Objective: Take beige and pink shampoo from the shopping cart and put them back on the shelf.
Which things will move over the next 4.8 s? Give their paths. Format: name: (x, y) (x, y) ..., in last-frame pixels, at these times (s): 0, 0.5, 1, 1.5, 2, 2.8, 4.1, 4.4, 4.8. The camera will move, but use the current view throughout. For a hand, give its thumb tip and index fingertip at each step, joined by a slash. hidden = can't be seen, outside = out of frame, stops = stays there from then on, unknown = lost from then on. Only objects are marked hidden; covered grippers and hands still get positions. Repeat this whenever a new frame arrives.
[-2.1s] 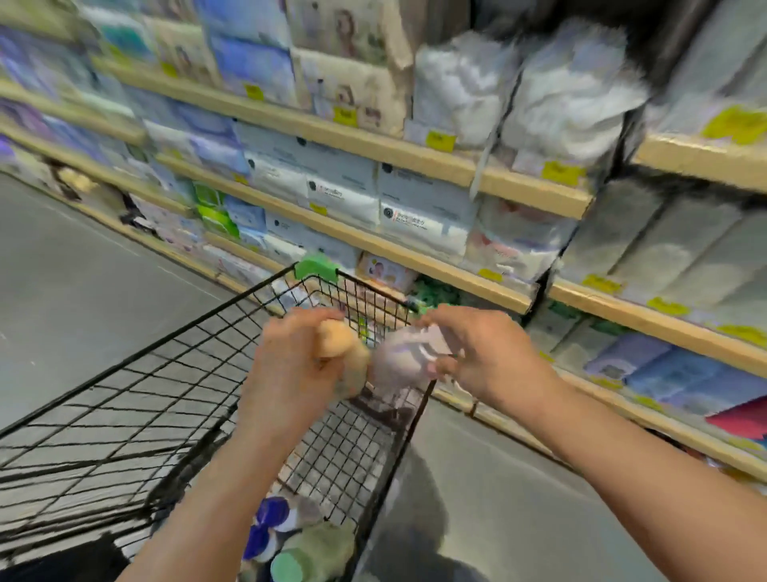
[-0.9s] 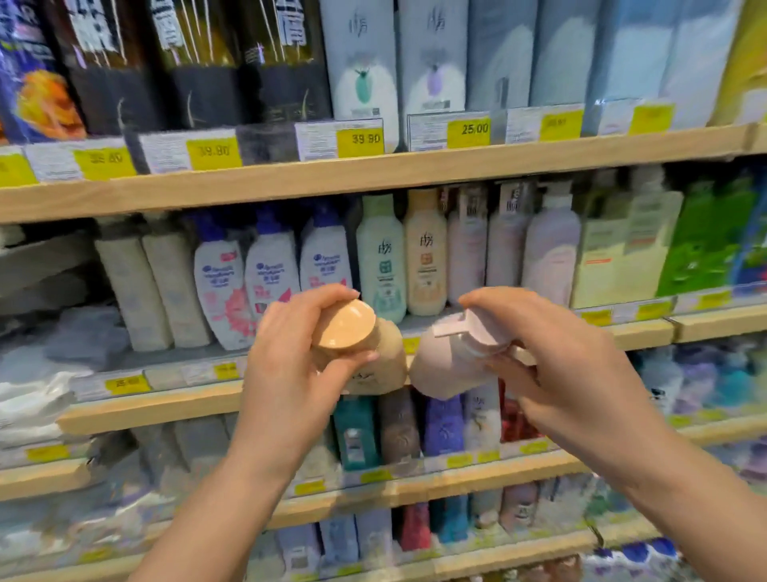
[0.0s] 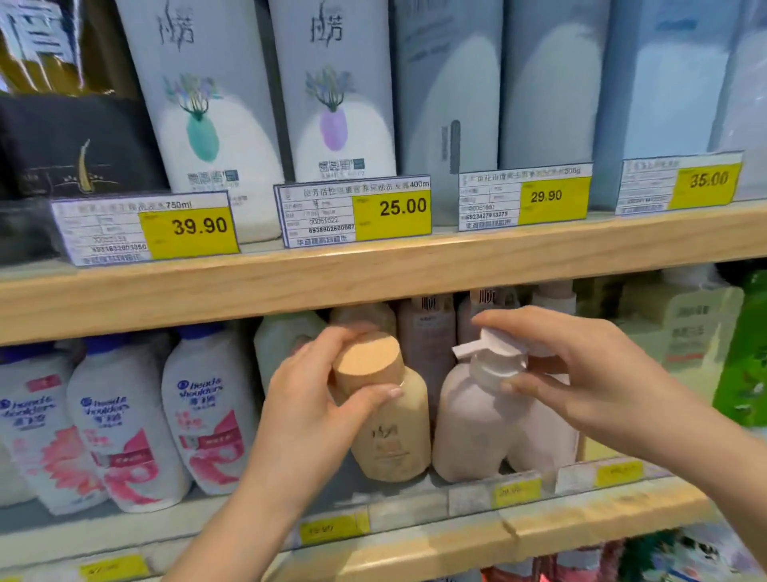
beige shampoo bottle with tan cap: (386, 414) (400, 397) (389, 395) (387, 400) (386, 404) (383, 403) (391, 407) (391, 407) hidden
pale pink pump bottle: (479, 414) (471, 398) (467, 394) (464, 394) (468, 397) (462, 395) (472, 392) (472, 392) hidden
left hand: (418, 397)/(393, 352) (428, 361)/(399, 326) (407, 406)/(385, 363) (404, 408)/(386, 367) (397, 419)/(384, 375) (392, 451)/(387, 398) outside/(381, 567) outside unknown
right hand: (484, 377)/(446, 320) (448, 369)/(445, 311) (462, 372)/(436, 331) (479, 412)/(458, 345) (466, 387)/(428, 310) (468, 373)/(436, 323) outside/(437, 529) outside unknown

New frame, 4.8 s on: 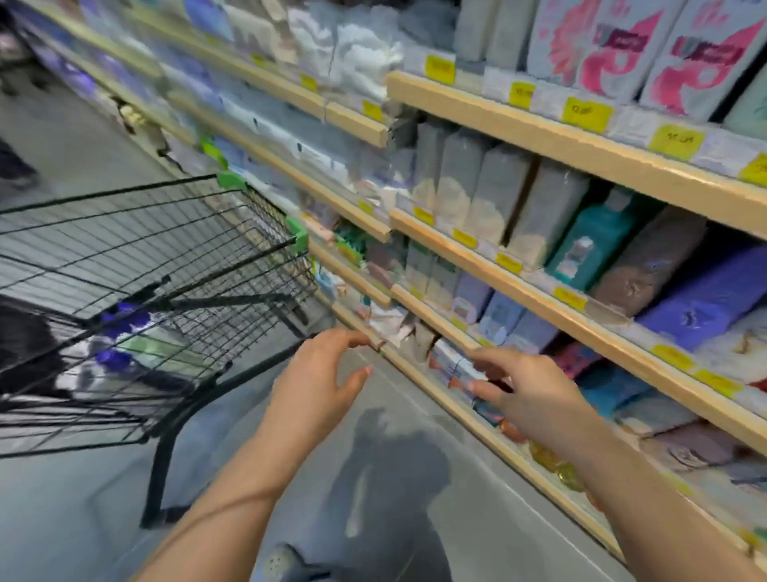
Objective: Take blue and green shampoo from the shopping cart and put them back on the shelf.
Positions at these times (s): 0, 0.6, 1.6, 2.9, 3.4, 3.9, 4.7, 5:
white Head & Shoulders bottle with blue pump: hidden (136, 320) (136, 320) (147, 298) (127, 214) (229, 158) outside outside
pale green shampoo bottle: (162, 350) (162, 350) (138, 351) (185, 310) (188, 226) (313, 179) outside outside
left hand: (370, 361)/(371, 332) (54, 352)/(67, 336) (79, 318)/(106, 308) (145, 297)/(156, 286) (138, 215)/(144, 187) (260, 157)/(243, 107) outside outside
right hand: (458, 373)/(451, 342) (147, 348)/(153, 332) (119, 333)/(122, 334) (178, 292)/(181, 283) (175, 218)/(178, 190) (308, 165)/(303, 100) outside outside

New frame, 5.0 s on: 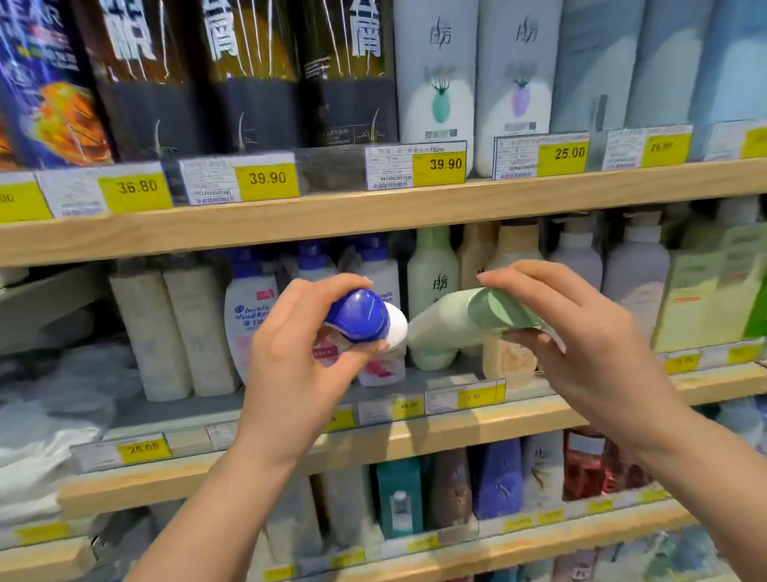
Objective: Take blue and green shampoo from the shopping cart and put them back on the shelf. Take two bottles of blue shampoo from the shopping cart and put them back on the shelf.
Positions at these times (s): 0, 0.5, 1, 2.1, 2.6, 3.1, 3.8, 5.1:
white Head & Shoulders bottle with blue pump: (378, 326) (380, 325) (386, 322) (391, 323) (391, 323) (389, 306) stops
pale green shampoo bottle: (465, 318) (451, 322) (445, 309) (449, 310) (449, 310) (451, 302) stops
left hand: (390, 338)/(374, 275) (397, 310)/(387, 264) (393, 273)/(366, 251) (395, 337)/(373, 297) (394, 344)/(376, 305) (370, 352)/(361, 322) outside/(387, 566) unknown
right hand: (509, 329)/(479, 272) (478, 306)/(441, 254) (441, 277)/(441, 225) (443, 311)/(446, 223) (442, 309)/(454, 226) (456, 343)/(462, 287) (490, 549)/(456, 477) unknown

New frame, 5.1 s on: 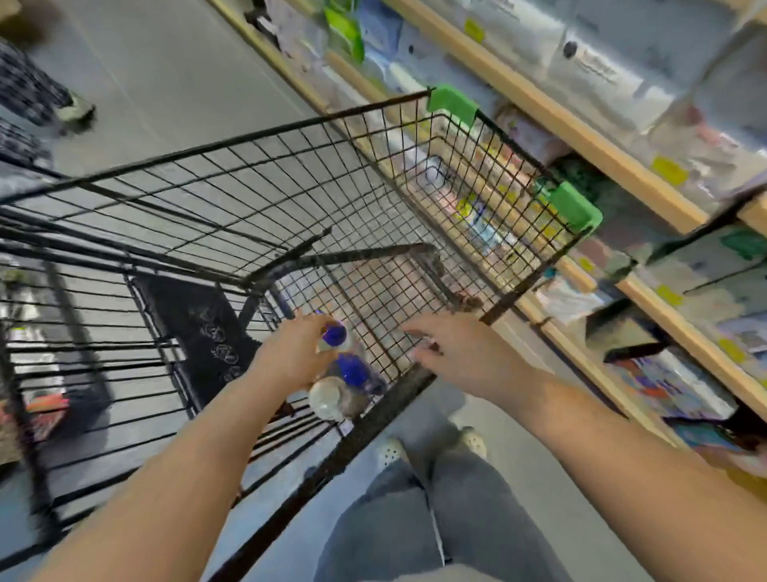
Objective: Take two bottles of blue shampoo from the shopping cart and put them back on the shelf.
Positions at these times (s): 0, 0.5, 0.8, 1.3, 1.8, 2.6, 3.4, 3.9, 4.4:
white Head & Shoulders bottle with blue pump: (338, 341) (331, 336) (336, 336) (345, 333) (344, 316) outside hidden hidden hidden
purple Head & Shoulders bottle with blue pump: (358, 374) (344, 365) (344, 372) (359, 356) (379, 325) outside hidden hidden hidden
left hand: (340, 349)/(335, 322) (322, 343)/(329, 310) (333, 343)/(344, 317) (344, 336)/(347, 314) (346, 318)/(344, 293) outside unknown
right hand: (406, 344)/(393, 317) (352, 371)/(358, 376) (332, 393)/(346, 370) (363, 361)/(364, 345) (388, 323)/(387, 308) outside unknown

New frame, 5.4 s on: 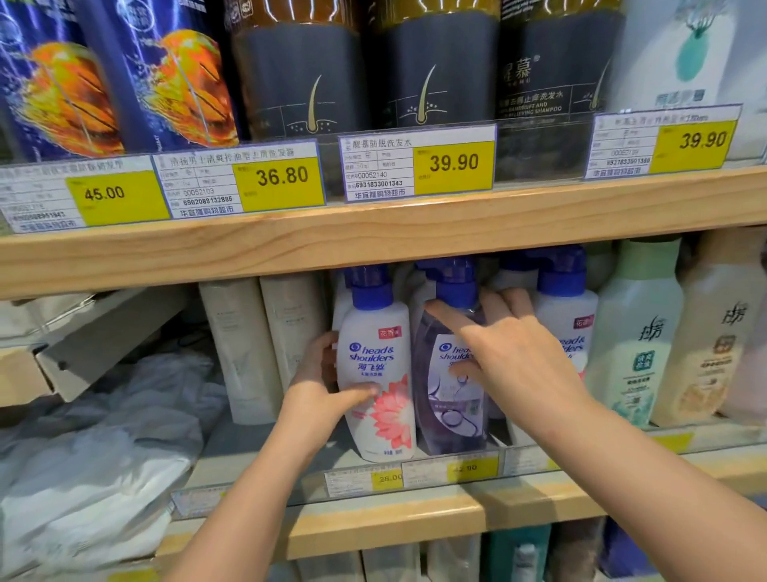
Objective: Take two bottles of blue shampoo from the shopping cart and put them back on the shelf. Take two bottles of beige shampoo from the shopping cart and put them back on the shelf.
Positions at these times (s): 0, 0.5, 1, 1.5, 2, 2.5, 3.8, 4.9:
left hand: (380, 385)/(357, 332) (375, 391)/(356, 349) (379, 397)/(354, 355) (366, 413)/(337, 358) outside outside unknown
right hand: (455, 371)/(428, 298) (454, 350)/(424, 284) (455, 375)/(427, 292) (460, 423)/(469, 316) outside/(647, 542) outside unknown

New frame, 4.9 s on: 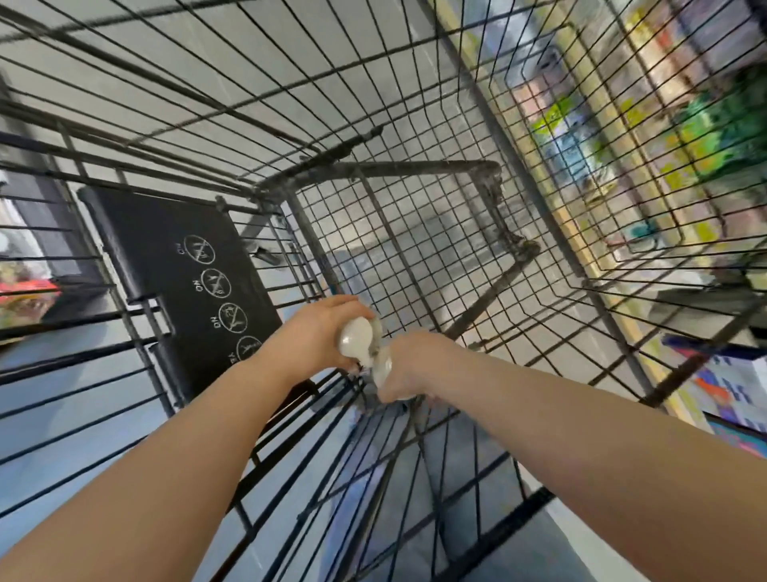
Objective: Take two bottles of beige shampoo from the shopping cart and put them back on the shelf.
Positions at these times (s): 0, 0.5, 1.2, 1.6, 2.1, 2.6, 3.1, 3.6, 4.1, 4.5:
tall cream pump bottle: (358, 340) (453, 238) (465, 234) (457, 241) (456, 228) (525, 208) hidden hidden hidden hidden
tall cream pump bottle: (382, 368) (534, 248) (556, 226) (543, 231) (527, 213) (757, 190) hidden hidden hidden hidden
left hand: (360, 368)/(374, 310) (481, 261)/(453, 220) (481, 276)/(446, 196) (467, 272)/(459, 225) (474, 262)/(453, 220) (555, 203)/(521, 169) unknown
right hand: (379, 394)/(391, 375) (554, 259)/(524, 220) (572, 273)/(565, 189) (541, 270)/(524, 202) (521, 225)/(510, 186) (757, 152)/(749, 120) unknown

